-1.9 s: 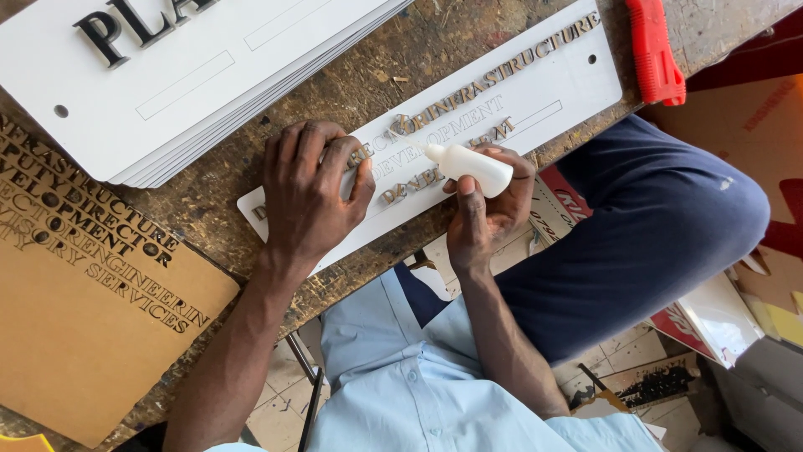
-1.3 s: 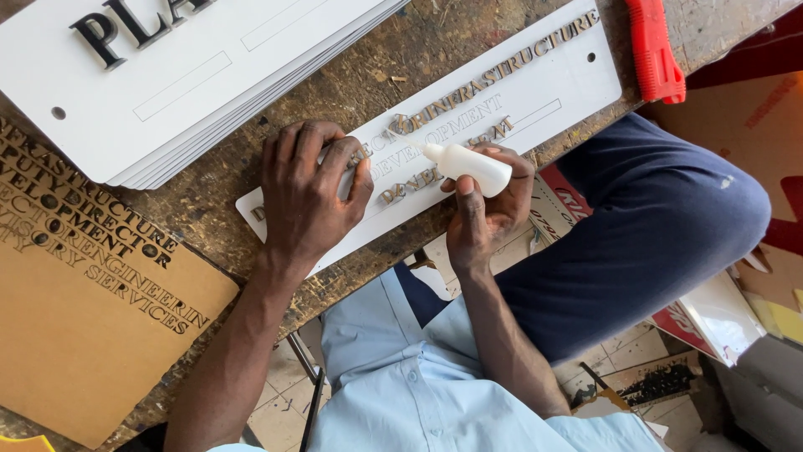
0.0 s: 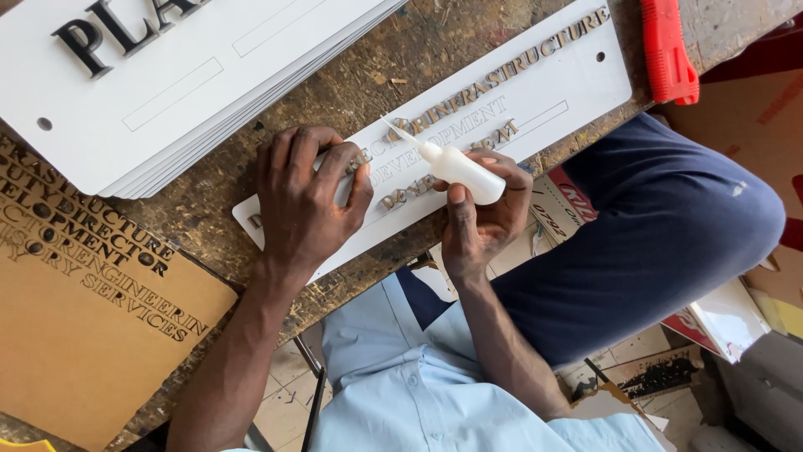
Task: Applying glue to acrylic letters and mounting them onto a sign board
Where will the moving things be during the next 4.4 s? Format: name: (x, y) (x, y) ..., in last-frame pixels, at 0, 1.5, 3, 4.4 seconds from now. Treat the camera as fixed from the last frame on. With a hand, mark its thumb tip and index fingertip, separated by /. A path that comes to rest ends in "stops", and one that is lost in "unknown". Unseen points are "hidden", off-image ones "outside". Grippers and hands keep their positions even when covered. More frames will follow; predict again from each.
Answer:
white glue bottle: (467, 175) (468, 175) (487, 167) (460, 176)
left hand: (358, 165)/(355, 155) (353, 176)/(353, 148) (377, 147)/(383, 129) (345, 145)/(343, 126)
right hand: (459, 191)/(491, 164) (458, 189)/(486, 161) (478, 185)/(505, 151) (444, 186)/(473, 158)

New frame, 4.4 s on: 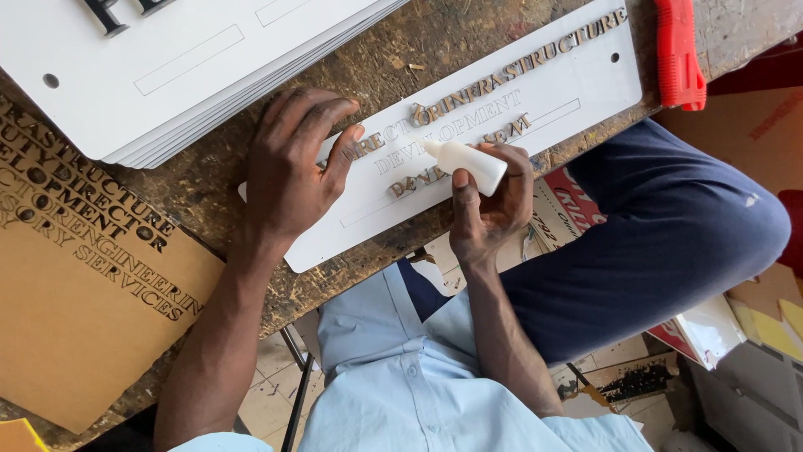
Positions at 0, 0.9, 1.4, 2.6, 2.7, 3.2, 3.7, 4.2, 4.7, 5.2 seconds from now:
white glue bottle: (472, 166) (466, 171) (475, 172) (514, 166) (522, 161) (541, 149) (543, 134) (522, 136) (514, 139) (508, 141)
left hand: (359, 126)/(358, 107) (361, 126)/(358, 109) (374, 138)/(370, 118) (392, 140)/(389, 124) (395, 142)/(388, 123) (388, 143)/(388, 126) (388, 138)/(388, 124) (389, 137)/(387, 124) (390, 139)/(387, 125) (395, 149)/(389, 112)
right hand: (456, 174)/(485, 149) (452, 181)/(477, 153) (469, 182)/(485, 159) (513, 178)/(531, 151) (525, 176)/(537, 149) (553, 170)/(570, 139) (550, 151)/(572, 124) (523, 153)/(548, 124) (512, 155)/(538, 128) (506, 157)/(535, 129)

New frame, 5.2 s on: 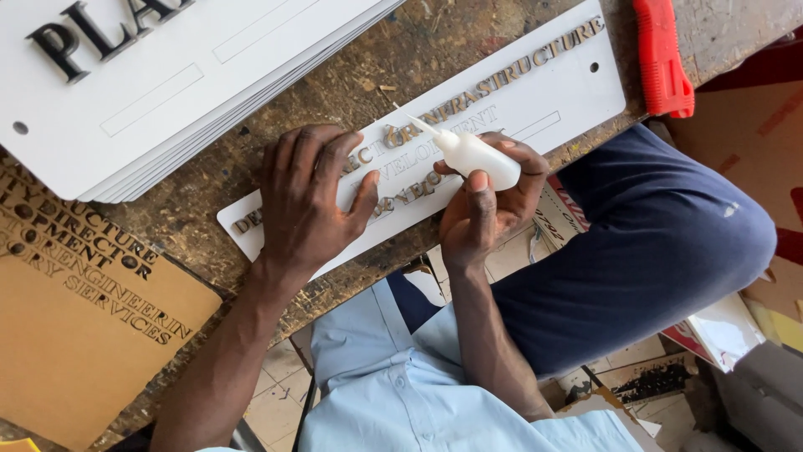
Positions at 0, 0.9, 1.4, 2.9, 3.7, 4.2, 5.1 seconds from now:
white glue bottle: (482, 161) (429, 194) (425, 194) (484, 209) (533, 178) (493, 182) (460, 181)
acrylic letter C: (363, 156) (363, 156) (363, 156) (363, 156) (363, 156) (352, 163) (332, 178)
left hand: (371, 170)/(362, 135) (338, 196)/(319, 151) (264, 188)/(291, 172) (286, 281)/(286, 275) (387, 254)/(346, 134) (380, 259)/(336, 146) (312, 182)/(322, 181)
right hand: (478, 179)/(509, 147) (426, 214)/(454, 176) (424, 213)/(449, 185) (493, 234)/(517, 193) (539, 198)/(558, 173) (497, 200)/(517, 173) (459, 200)/(488, 165)

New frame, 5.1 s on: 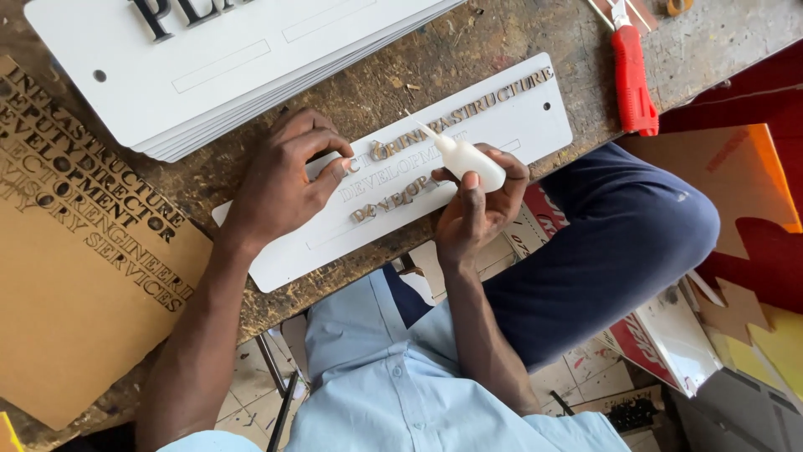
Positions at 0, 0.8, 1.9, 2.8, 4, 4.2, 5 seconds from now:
white glue bottle: (473, 166) (473, 166) (472, 167) (446, 189) (438, 185) stops
acrylic letter C: (353, 164) (354, 165) (376, 146) (355, 164) stops
left hand: (340, 161)/(349, 160) (346, 164)/(348, 163) (370, 157)/(377, 132) (316, 142)/(310, 122) (338, 158)/(341, 143) stops
right hand: (472, 180)/(496, 155) (470, 178)/(494, 159) (470, 177)/(490, 158) (431, 194)/(457, 173) (420, 192)/(444, 171) stops

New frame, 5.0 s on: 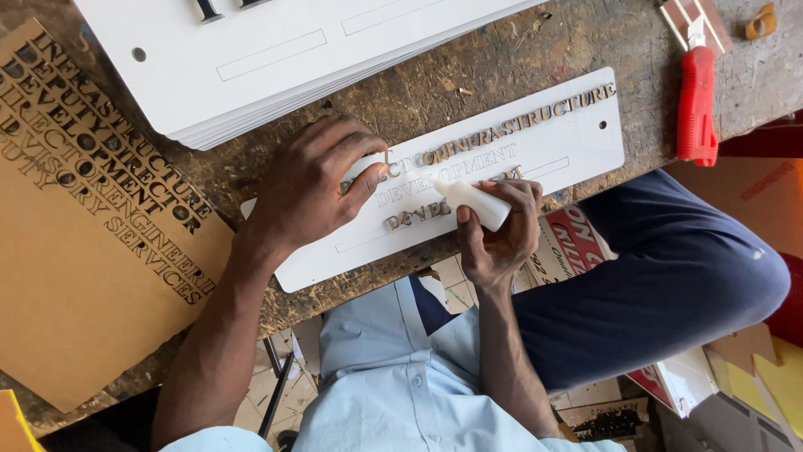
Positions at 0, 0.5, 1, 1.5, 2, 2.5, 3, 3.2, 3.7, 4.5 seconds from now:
white glue bottle: (478, 205) (483, 207) (483, 207) (516, 204) (523, 203) (523, 202) (522, 202) (521, 202) (518, 202) (513, 201)
acrylic letter T: (386, 157) (396, 165) (401, 165) (406, 166) stops
left hand: (381, 166)/(386, 149) (391, 172)/(394, 152) (394, 172)/(393, 156) (404, 169)/(402, 155) stops
right hand: (458, 208)/(484, 187) (463, 210)/(489, 189) (463, 210)/(488, 189) (507, 214)/(533, 189) (521, 216)/(547, 194) (517, 212)/(544, 195) (515, 214)/(544, 195) (516, 214)/(541, 196) (513, 213)/(540, 196) (515, 211)/(536, 192)

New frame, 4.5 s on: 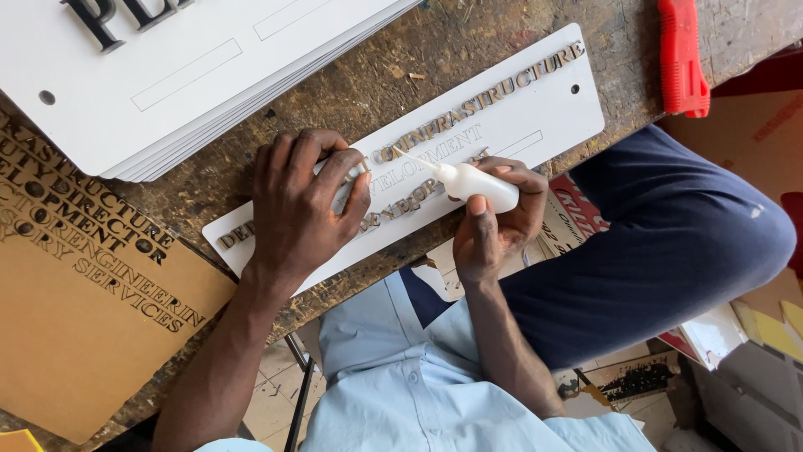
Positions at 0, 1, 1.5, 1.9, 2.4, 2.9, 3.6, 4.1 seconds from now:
right hand: (482, 200)/(506, 174) (477, 200)/(501, 174) (473, 199)/(498, 173) (473, 197)/(498, 172) (473, 197)/(498, 172) (467, 197)/(494, 171) stops

